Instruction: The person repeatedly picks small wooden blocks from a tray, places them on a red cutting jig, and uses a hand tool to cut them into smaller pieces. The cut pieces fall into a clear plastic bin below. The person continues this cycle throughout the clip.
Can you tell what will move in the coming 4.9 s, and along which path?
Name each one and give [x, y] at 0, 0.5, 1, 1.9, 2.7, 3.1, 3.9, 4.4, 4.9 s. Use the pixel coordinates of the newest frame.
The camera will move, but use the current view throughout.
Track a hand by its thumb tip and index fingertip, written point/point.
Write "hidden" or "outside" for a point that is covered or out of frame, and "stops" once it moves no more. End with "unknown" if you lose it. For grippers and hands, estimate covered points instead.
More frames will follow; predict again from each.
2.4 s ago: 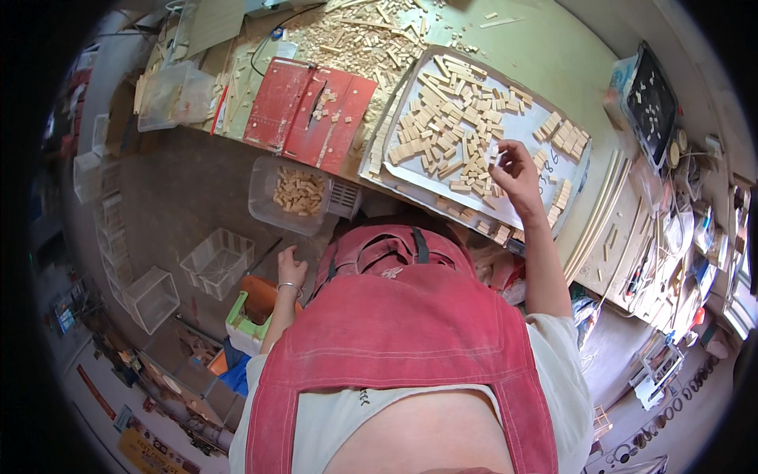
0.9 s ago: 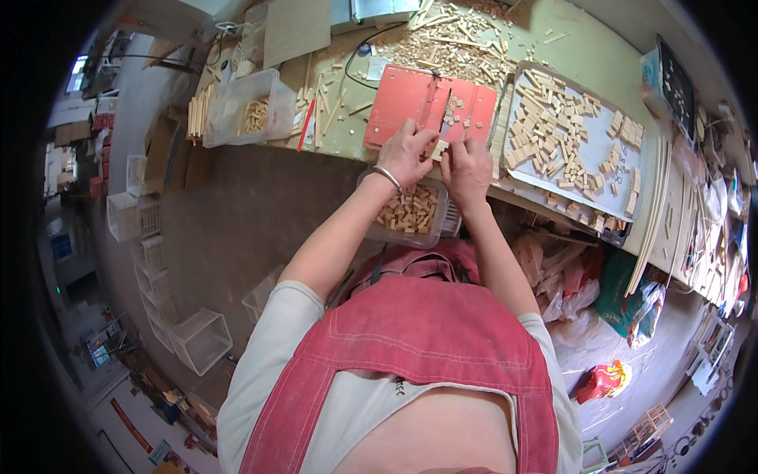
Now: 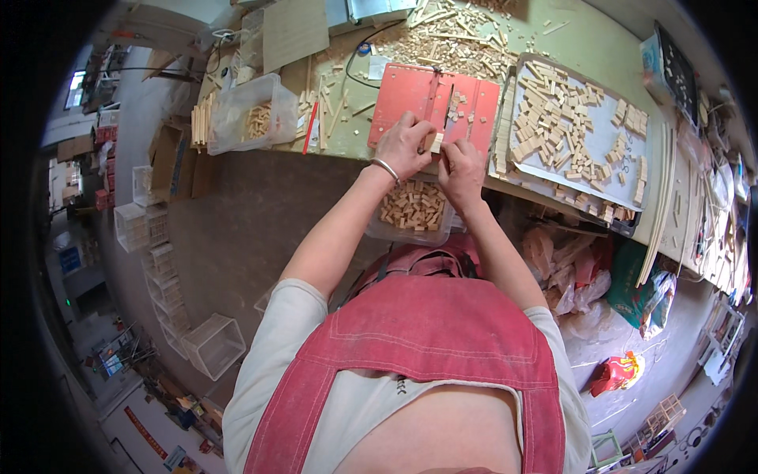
small bunch of wooden blocks: [436, 142] [438, 134] [439, 121] [432, 150] hidden hidden hidden hidden hidden
left hand: [428, 151]/[429, 132] [428, 142]/[430, 124] [429, 130]/[432, 113] [422, 165]/[423, 139] [389, 234]/[379, 212] [388, 249]/[376, 231] [407, 265]/[393, 250] [410, 272]/[397, 256] [413, 271]/[399, 256]
right hand: [440, 158]/[441, 150] [467, 178]/[467, 169] [502, 213]/[503, 205] [514, 226]/[515, 220] [586, 220]/[586, 216] [600, 184]/[601, 182] [578, 184]/[581, 179] [576, 179]/[578, 177] [593, 157]/[593, 156]

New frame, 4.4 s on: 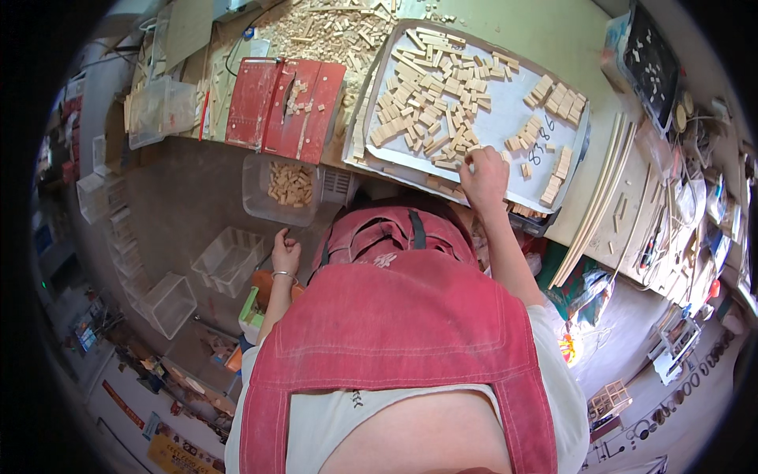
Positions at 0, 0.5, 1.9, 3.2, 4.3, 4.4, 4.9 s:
small bunch of wooden blocks: hidden hidden hidden hidden [486, 128] [485, 127] [464, 139]
right hand: [466, 164]/[469, 162] [495, 140]/[496, 139] [483, 152]/[489, 155] [499, 135]/[501, 132] [485, 138]/[500, 125] [485, 138]/[499, 124] [455, 144]/[464, 124]

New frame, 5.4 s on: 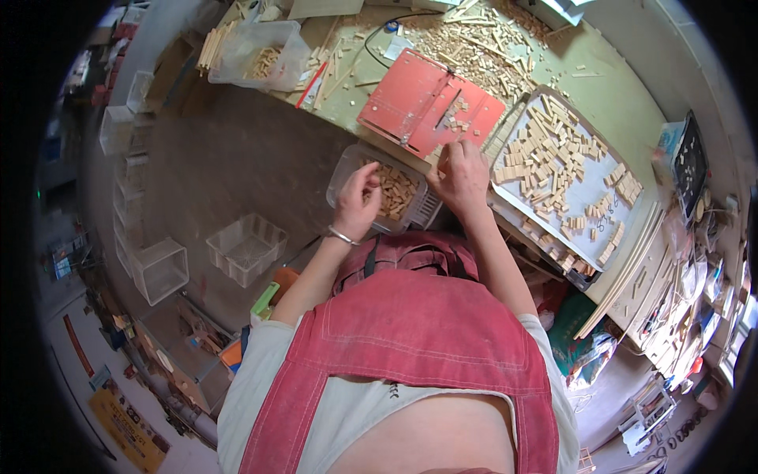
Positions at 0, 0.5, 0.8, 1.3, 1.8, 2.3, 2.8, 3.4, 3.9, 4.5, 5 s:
small bunch of wooden blocks: [441, 158] [430, 143] [425, 140] [425, 139] [429, 133] [438, 119] [441, 113] [406, 158] hidden hidden hidden
small bunch of wooden blocks: hidden hidden hidden hidden hidden hidden hidden [577, 224] [577, 224] [570, 222] [560, 223]
left hand: [376, 188]/[374, 165] [418, 150]/[431, 128] [419, 147]/[425, 127] [418, 147]/[423, 128] [417, 137]/[426, 121] [425, 123]/[433, 108] [429, 118]/[437, 102] [396, 164]/[405, 147] [356, 217]/[358, 195] [346, 250]/[342, 232] [391, 218]/[389, 204]
right hand: [438, 167]/[447, 153] [442, 158]/[449, 150] [431, 149]/[436, 143] [427, 153]/[430, 147] [441, 180]/[446, 172] [454, 206]/[457, 196] [457, 213]/[461, 204] [491, 256]/[495, 251] [562, 247]/[569, 243] [565, 227]/[576, 225] [545, 227]/[556, 221]

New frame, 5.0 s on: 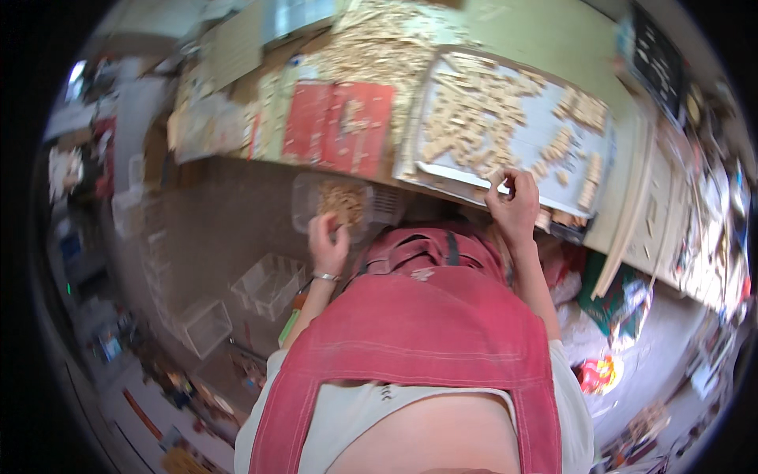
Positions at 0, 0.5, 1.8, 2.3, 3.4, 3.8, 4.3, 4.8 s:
small bunch of wooden blocks: [502, 179] [341, 177] [337, 152] [344, 121] [509, 200] [555, 184] stops
left hand: [341, 228]/[334, 216] [337, 184]/[335, 168] [340, 152]/[336, 141] [342, 127]/[341, 113] [418, 212]/[424, 180] [380, 215]/[371, 187] [373, 238]/[359, 215] [371, 252]/[357, 232]
right hand: [492, 189]/[500, 178] [350, 186]/[349, 169] [349, 167]/[349, 154] [373, 197]/[375, 183] [502, 206]/[512, 196] [553, 192]/[560, 184] [536, 142]/[535, 129] [524, 130]/[527, 123]

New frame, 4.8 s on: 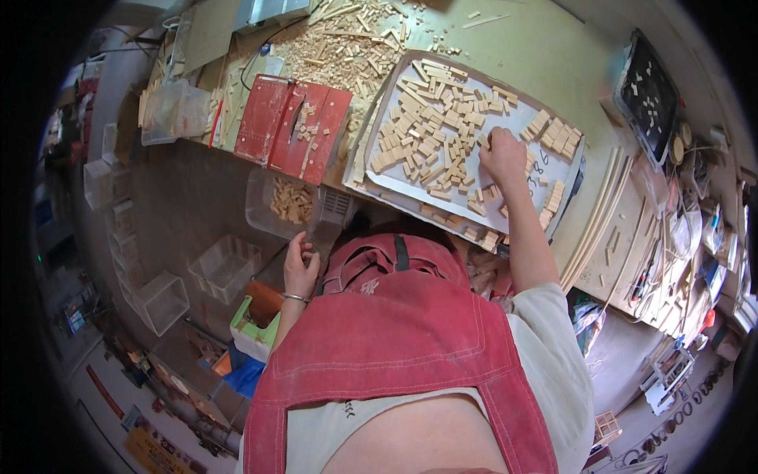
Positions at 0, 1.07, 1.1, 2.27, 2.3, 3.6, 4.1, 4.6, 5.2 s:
single small wooden block: hidden hidden hidden [502, 98] [502, 100] [465, 174] [397, 231] [390, 233] [387, 233]
left hand: [316, 255]/[304, 234] [323, 251]/[312, 229] [323, 251]/[312, 229] [323, 257]/[312, 236] [323, 257]/[312, 236] [328, 249]/[320, 230] [391, 230]/[390, 226] [384, 229]/[387, 224] [381, 228]/[384, 223]
right hand: [486, 148]/[491, 141] [484, 170]/[491, 168] [485, 170]/[491, 168] [501, 108]/[501, 104] [501, 109]/[501, 105] [469, 164]/[467, 164] [400, 239]/[404, 233] [480, 220]/[483, 217] [483, 208]/[484, 206]

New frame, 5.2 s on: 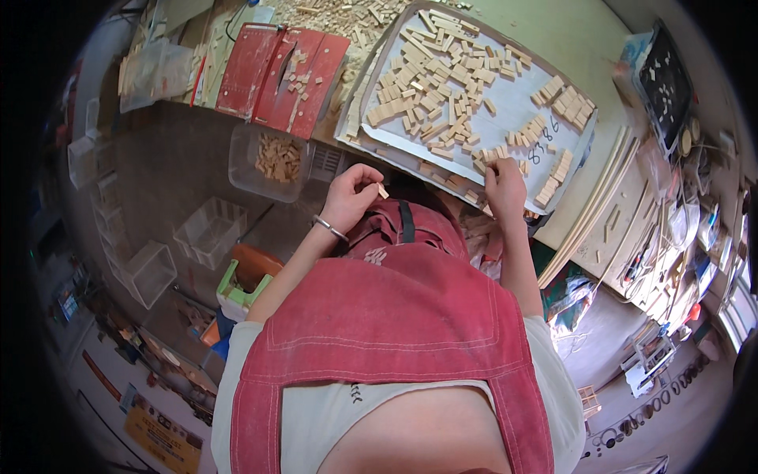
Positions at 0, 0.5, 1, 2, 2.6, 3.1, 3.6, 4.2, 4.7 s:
single small wooden block: [383, 191] [378, 192] [379, 190] [282, 105] [284, 112] [281, 115] [283, 110] [284, 111] [292, 91]
pair of wooden blocks: [480, 165] [458, 168] [479, 168] [291, 135] [287, 104] [276, 109] [278, 105] [278, 105] [287, 85]
left hand: [376, 185]/[379, 180] [371, 187]/[375, 182] [372, 185]/[376, 180] [279, 108]/[275, 103] [278, 114]/[275, 106] [277, 118]/[277, 98] [277, 113]/[278, 96] [273, 107]/[271, 100] [281, 89]/[282, 79]
right hand: [486, 170]/[488, 168] [465, 170]/[470, 167] [480, 175]/[488, 168] [310, 139]/[310, 132] [302, 109]/[304, 106] [290, 116]/[292, 111] [293, 115]/[295, 105] [295, 114]/[298, 109] [300, 96]/[304, 92]

